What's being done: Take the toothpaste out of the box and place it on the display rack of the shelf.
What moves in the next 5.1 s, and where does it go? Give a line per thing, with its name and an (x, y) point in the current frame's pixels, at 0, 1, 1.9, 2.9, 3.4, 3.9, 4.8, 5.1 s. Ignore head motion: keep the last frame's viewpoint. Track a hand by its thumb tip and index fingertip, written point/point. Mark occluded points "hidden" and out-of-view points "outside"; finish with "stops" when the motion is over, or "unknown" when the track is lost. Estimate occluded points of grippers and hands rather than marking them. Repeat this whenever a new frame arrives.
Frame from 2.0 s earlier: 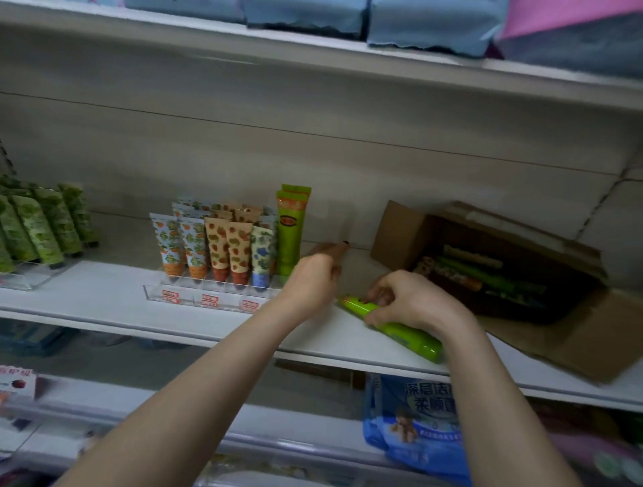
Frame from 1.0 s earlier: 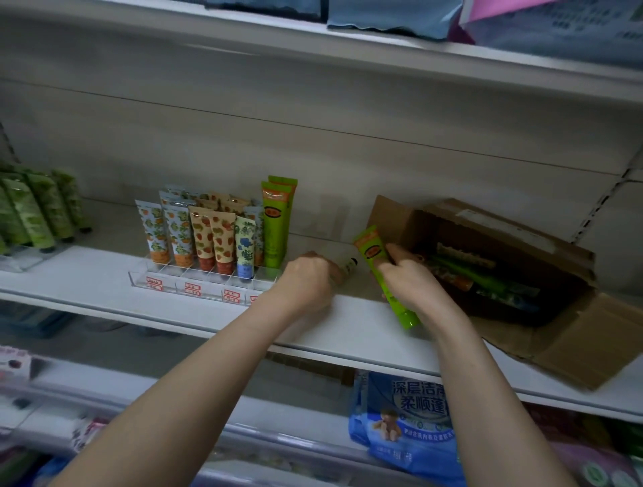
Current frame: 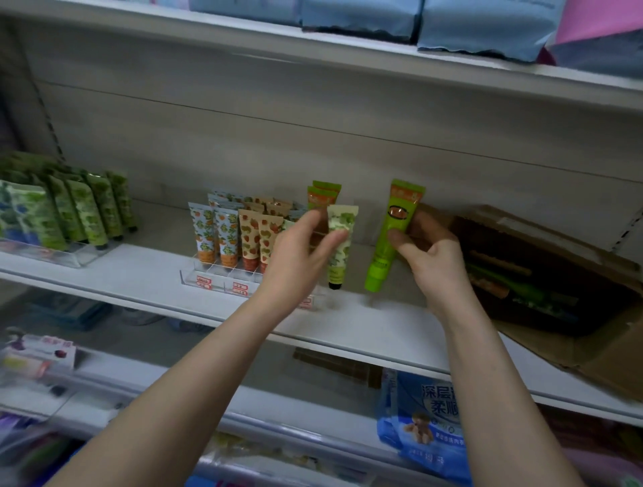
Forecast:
tall lime-green tube: (393, 235) (313, 239) stops
small green leaf-patterned tube: (340, 246) (257, 236) (100, 229) (67, 223) stops
left hand: (343, 228)/(336, 226) (250, 217)/(246, 205) (87, 216)/(86, 201) (6, 212)/(11, 200) (63, 200)/(67, 187) (253, 226)/(260, 212) (469, 304)/(480, 286) (463, 293)/(465, 275)
right hand: (388, 232)/(389, 215) (316, 231)/(332, 209) (100, 199)/(86, 197) (63, 198)/(58, 195) (115, 191)/(114, 190) (307, 233)/(302, 230) (515, 311)/(510, 292) (482, 292)/(478, 272)

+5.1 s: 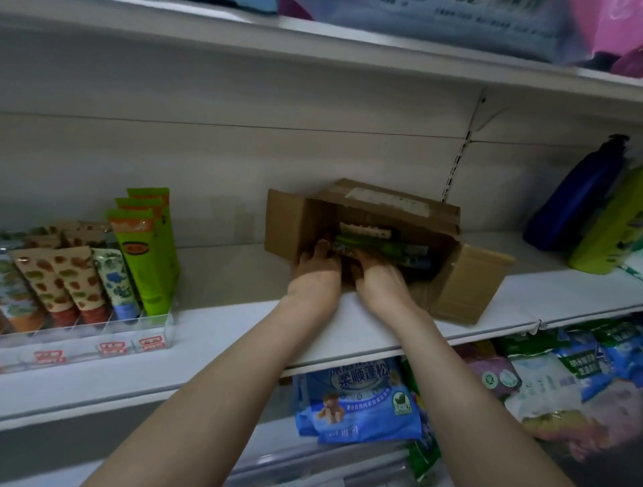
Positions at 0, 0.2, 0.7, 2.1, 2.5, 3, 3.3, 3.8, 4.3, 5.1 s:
beige strawberry-patterned tube: hidden hidden (344, 281) outside outside outside outside outside (20, 291) (30, 306)
light-blue tube with orange pattern: hidden hidden (354, 263) (17, 358) outside outside outside outside stops
left hand: (337, 270)/(337, 250) (331, 270)/(336, 254) (351, 285)/(356, 275) outside outside outside outside outside outside outside
right hand: (351, 265)/(346, 246) (345, 262)/(347, 242) (368, 289)/(373, 263) outside outside outside outside outside outside/(1, 240) (4, 267)/(10, 248)

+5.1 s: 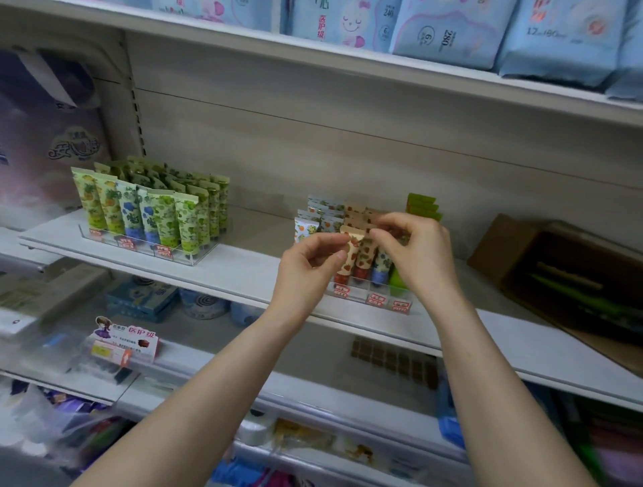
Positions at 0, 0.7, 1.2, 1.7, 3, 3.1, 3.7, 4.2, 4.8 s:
tall lime-green tube: (578, 296) (578, 296) (578, 296) (614, 307) (584, 314) (588, 304) (536, 316) (389, 306) (297, 248)
small blueberry-patterned tube: hidden hidden hidden hidden (639, 344) (633, 335) (606, 350) (457, 353) (349, 277)
left hand: (345, 253)/(350, 238) (533, 299)/(545, 285) (594, 311)/(604, 299) (627, 315)/(636, 299) (594, 328)/(582, 320) (596, 322)/(581, 316) (556, 334)/(561, 342) (392, 322)/(401, 336) (283, 259)/(300, 259)
right hand: (373, 229)/(373, 218) (561, 305)/(550, 294) (618, 338)/(603, 324) outside outside outside (608, 342)/(598, 338) (453, 329)/(443, 330) (350, 260)/(351, 251)

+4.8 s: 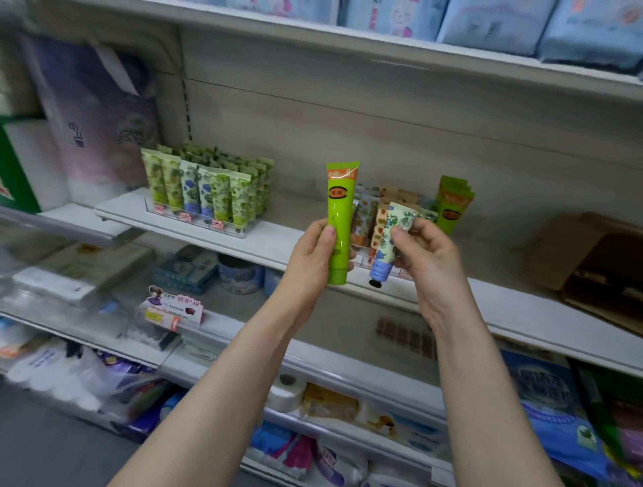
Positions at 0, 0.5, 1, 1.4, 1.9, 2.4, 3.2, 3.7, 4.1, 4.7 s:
tall lime-green tube: (340, 222) (355, 202) (372, 206) (373, 207) (375, 210) (397, 228) (456, 223) (449, 230) (444, 232) (455, 230)
small blueberry-patterned tube: (390, 244) (405, 227) (427, 230) (419, 233) (416, 240) (421, 239) stops
left hand: (333, 226)/(346, 228) (360, 199)/(367, 203) (375, 209)/(378, 202) (374, 209)/(380, 203) (376, 213)/(382, 205) (401, 235)/(404, 219) (419, 229)/(433, 213) (412, 228)/(432, 219) (412, 225)/(430, 220) (450, 239)/(472, 227)
right hand: (392, 230)/(392, 221) (411, 210)/(413, 208) (432, 216)/(436, 209) (425, 217)/(430, 210) (421, 226)/(424, 215) (412, 186)/(410, 187) (480, 194)/(481, 190) (468, 200)/(467, 194) (460, 209)/(462, 197) (496, 239)/(502, 221)

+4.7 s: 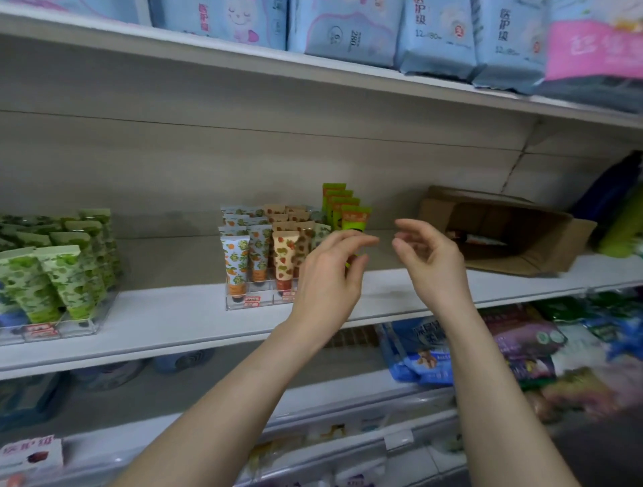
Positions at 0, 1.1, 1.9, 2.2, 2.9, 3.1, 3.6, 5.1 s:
beige strawberry-patterned tube: hidden (463, 234) (453, 238) (468, 243) (471, 250) (448, 248) (394, 223) (215, 244)
light-blue tube with orange pattern: (482, 240) (482, 240) (480, 242) (486, 250) (503, 247) (481, 249) (411, 258) (259, 264)
left hand: (361, 255)/(377, 238) (472, 247)/(478, 229) (456, 245)/(449, 234) (471, 240)/(461, 235) (473, 236)/(473, 232) (453, 235)/(458, 228) (400, 227)/(398, 197) (212, 229)/(211, 226)
right hand: (395, 240)/(395, 221) (498, 250)/(487, 235) (483, 253)/(480, 234) (494, 253)/(483, 240) (499, 249)/(502, 241) (487, 235)/(483, 239) (418, 231)/(414, 232) (259, 231)/(259, 227)

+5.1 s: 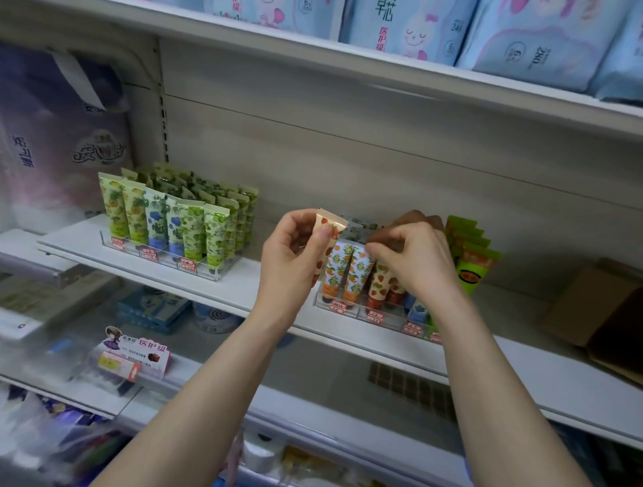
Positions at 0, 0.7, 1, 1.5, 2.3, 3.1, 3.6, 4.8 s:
beige strawberry-patterned tube: (325, 239) (393, 262) (412, 271) (406, 282) (405, 287) stops
left hand: (326, 224)/(327, 221) (399, 246)/(399, 237) (385, 243)/(385, 237) (385, 248)/(379, 250) (369, 233)/(368, 221) (377, 251)/(369, 244) (360, 226)/(358, 228) (345, 212)/(348, 211)
right hand: (367, 241)/(368, 238) (405, 230)/(403, 235) (423, 235)/(420, 236) (411, 250)/(415, 248) (436, 233)/(433, 223) (390, 247)/(392, 247) (398, 234)/(392, 240) (371, 224)/(369, 227)

